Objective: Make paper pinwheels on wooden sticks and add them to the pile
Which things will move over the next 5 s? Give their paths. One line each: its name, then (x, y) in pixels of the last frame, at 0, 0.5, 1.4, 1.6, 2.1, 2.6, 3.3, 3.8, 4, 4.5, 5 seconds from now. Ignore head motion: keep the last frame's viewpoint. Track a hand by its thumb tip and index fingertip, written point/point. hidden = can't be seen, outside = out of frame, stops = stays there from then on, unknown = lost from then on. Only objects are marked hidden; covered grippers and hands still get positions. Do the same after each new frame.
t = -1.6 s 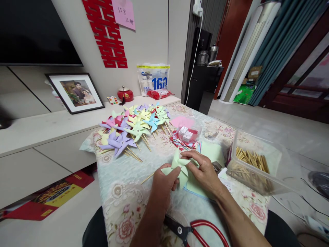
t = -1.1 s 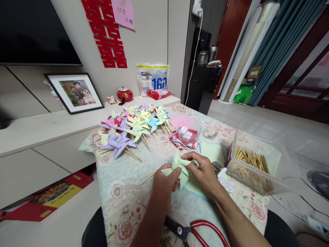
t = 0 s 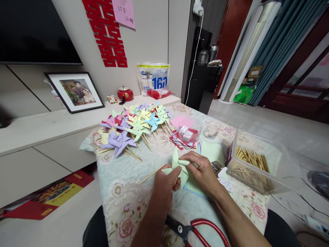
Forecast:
light green paper pinwheel on a stick: (178, 165) (171, 160) (168, 160) (162, 156) (165, 156) (172, 150) (171, 150) (166, 151) (167, 150) (165, 151) (172, 128)
left hand: (184, 166)/(177, 169) (175, 160)/(171, 162) (172, 159)/(168, 161) (166, 158)/(161, 159) (169, 157)/(165, 159) unknown
right hand: (186, 162)/(178, 162) (182, 159)/(183, 163) (181, 159)/(179, 162) (171, 181)/(174, 180) (165, 189)/(171, 188) (169, 179)/(174, 181) (168, 181)/(174, 181) (189, 158)/(186, 162) (189, 157)/(187, 162) (187, 158)/(186, 165) (179, 147)/(181, 154)

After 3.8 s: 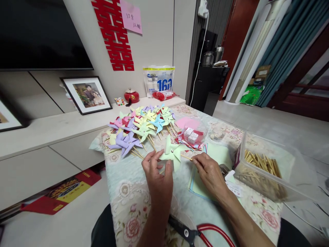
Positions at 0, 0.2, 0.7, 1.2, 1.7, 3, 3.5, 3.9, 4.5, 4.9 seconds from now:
light green paper pinwheel on a stick: (172, 152) (173, 151) (171, 152) (178, 130) (160, 127) (156, 127) stops
left hand: (168, 160)/(163, 151) (171, 162)/(166, 156) (169, 161)/(165, 157) (172, 174)/(180, 166) (171, 172)/(180, 165) (176, 170)/(183, 168) (177, 172)/(186, 171) stops
right hand: (195, 160)/(191, 164) (195, 159)/(193, 164) (193, 160)/(192, 167) (185, 149)/(187, 156) (164, 140)/(166, 140) (177, 163)/(174, 165) (217, 144)/(216, 145) (211, 147)/(211, 144) stops

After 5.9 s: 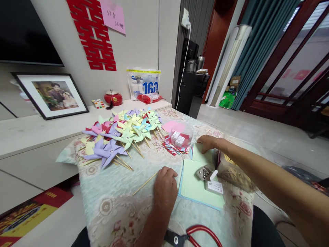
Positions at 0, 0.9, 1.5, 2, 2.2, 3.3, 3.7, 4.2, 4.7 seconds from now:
light green paper square with slits: (203, 154) (203, 148) (189, 176) (167, 210) (164, 213) (157, 203) (157, 203) (156, 204) (157, 201)
left hand: (168, 179)/(176, 177) (168, 178)/(176, 177) outside/(198, 235) outside (136, 244)/(140, 217) (150, 217)/(153, 217) (147, 210)/(147, 216) (146, 210)/(146, 202) (152, 221)/(159, 211)
right hand: (200, 150)/(200, 147) (202, 140)/(202, 140) (197, 162)/(192, 162) (172, 193)/(171, 192) (168, 195)/(168, 191) (166, 210)/(160, 189) (166, 205)/(161, 185) (166, 205)/(161, 193) (165, 216)/(162, 214)

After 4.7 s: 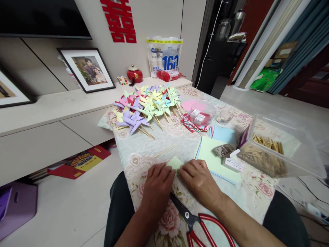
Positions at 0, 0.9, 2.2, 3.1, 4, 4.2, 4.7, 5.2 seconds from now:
light green paper square with slits: (175, 164) (174, 167) (184, 166) (180, 173) (178, 166) (177, 166) stops
left hand: (170, 176)/(176, 172) (173, 186)/(173, 175) (181, 169)/(182, 171) (180, 163)/(181, 170) (176, 176)/(178, 176) (174, 181)/(178, 178) (169, 185)/(176, 177) (161, 185)/(168, 175)
right hand: (181, 176)/(179, 174) (191, 174)/(182, 168) (191, 168)/(187, 155) (186, 176)/(179, 168) (190, 163)/(185, 162) (189, 168)/(182, 167) (183, 184)/(177, 178) (184, 181)/(178, 177)

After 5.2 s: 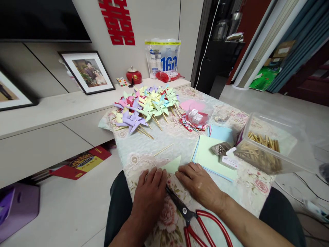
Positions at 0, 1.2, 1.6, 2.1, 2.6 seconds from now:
light green paper square with slits: (173, 165) (178, 165) (179, 166) (182, 165) (188, 186)
left hand: (159, 182)/(166, 173) (171, 170)/(176, 165) (176, 171)/(171, 157) (189, 174)/(187, 165) (190, 180)/(193, 167)
right hand: (182, 179)/(176, 175) (187, 172)/(181, 162) (190, 169)/(187, 172) (189, 170)/(190, 174) (192, 177)/(185, 180)

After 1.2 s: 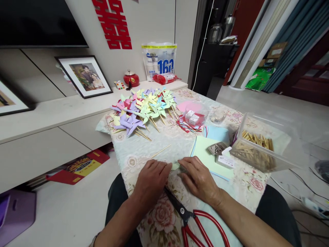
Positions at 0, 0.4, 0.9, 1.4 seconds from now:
light green paper square with slits: (175, 165) (176, 167) (179, 166) (184, 186)
left hand: (168, 171)/(173, 166) (173, 172)/(168, 158) (186, 174)/(183, 165) (186, 180)/(189, 168)
right hand: (184, 172)/(177, 163) (187, 170)/(184, 172) (185, 170)/(186, 174) (188, 177)/(181, 180)

